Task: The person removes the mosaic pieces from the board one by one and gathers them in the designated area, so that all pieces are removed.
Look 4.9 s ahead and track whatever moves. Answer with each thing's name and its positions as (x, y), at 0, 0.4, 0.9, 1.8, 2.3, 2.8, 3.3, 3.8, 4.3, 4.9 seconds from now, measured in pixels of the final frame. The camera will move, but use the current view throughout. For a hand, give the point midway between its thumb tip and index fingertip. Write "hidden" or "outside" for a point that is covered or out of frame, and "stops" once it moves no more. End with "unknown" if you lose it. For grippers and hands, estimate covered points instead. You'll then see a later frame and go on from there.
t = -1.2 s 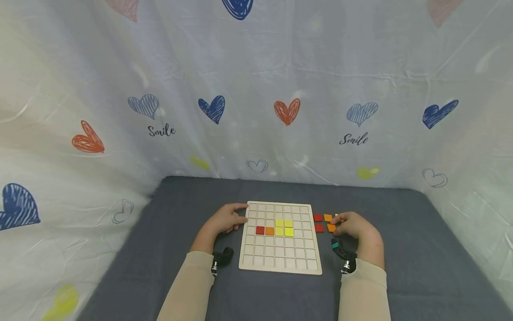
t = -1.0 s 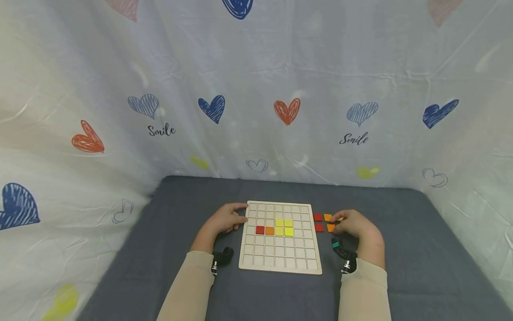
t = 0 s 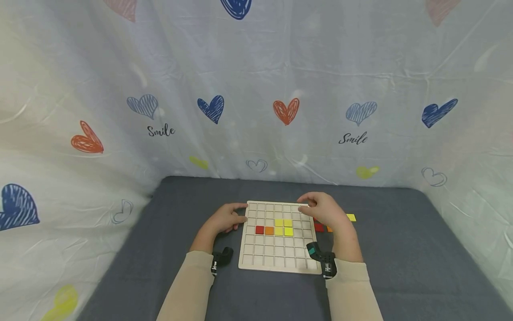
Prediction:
yellow square tile: (279, 223) (279, 223) (278, 223) (277, 213) (297, 201) (326, 200) (343, 216) (344, 226) stops
right hand: (297, 206) (281, 217) (278, 223) (278, 214) (299, 202) (328, 201) (346, 218) (346, 227) (342, 213) (316, 205)

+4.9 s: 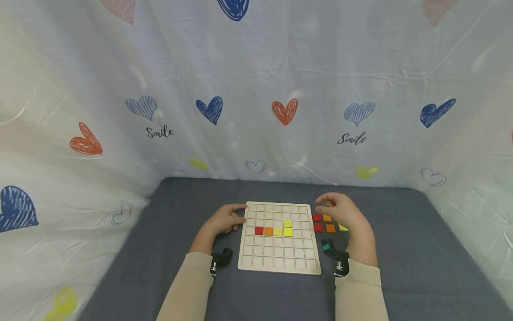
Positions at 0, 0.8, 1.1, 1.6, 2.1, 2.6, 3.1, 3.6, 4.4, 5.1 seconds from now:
yellow square tile: (287, 224) (287, 224) (288, 224) (286, 221) (294, 210) (313, 203) (340, 207) (356, 223) (354, 228) (354, 228)
right hand: (315, 205) (289, 224) (289, 225) (287, 222) (296, 210) (315, 204) (342, 208) (359, 224) (343, 206) (285, 218)

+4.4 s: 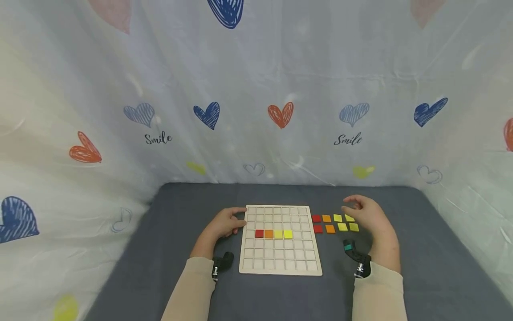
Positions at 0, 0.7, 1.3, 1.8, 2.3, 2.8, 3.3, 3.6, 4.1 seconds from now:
red square tile: (260, 234) (260, 234) (260, 234) (260, 234) (259, 233) (259, 230) (270, 221) (283, 219) (306, 221)
right hand: (341, 206) (284, 219) (261, 235) (259, 236) (260, 236) (259, 232) (271, 224) (285, 222) (309, 224)

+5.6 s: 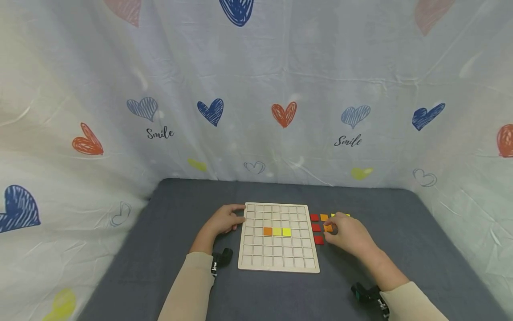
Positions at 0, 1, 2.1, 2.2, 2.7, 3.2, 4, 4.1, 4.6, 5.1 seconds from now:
orange square tile: (268, 231) (268, 231) (268, 231) (268, 231) (268, 231) (268, 231) (266, 231) (266, 231) (269, 226) (286, 222)
right hand: (324, 232) (296, 213) (268, 234) (268, 234) (269, 234) (268, 233) (267, 232) (267, 232) (269, 229) (287, 224)

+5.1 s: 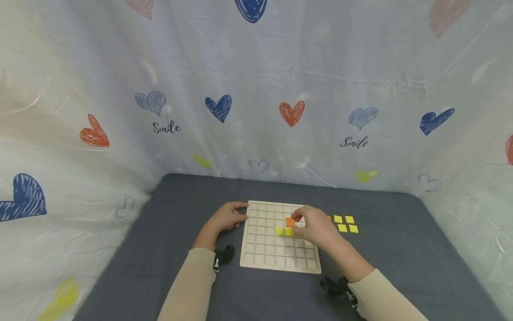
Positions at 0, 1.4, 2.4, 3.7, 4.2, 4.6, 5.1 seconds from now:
orange square tile: (290, 222) (333, 242) stops
right hand: (291, 224) (336, 244) (321, 221) (282, 232) (281, 233) (281, 231) (286, 227)

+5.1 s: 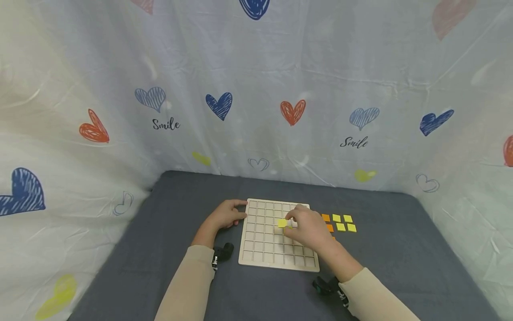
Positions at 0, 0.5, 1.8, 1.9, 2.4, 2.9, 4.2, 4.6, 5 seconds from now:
yellow square tile: (282, 223) (297, 222) (342, 239) stops
right hand: (285, 226) (301, 225) (345, 242) (345, 243) (346, 239) (337, 224) (291, 233) (291, 231) (296, 227)

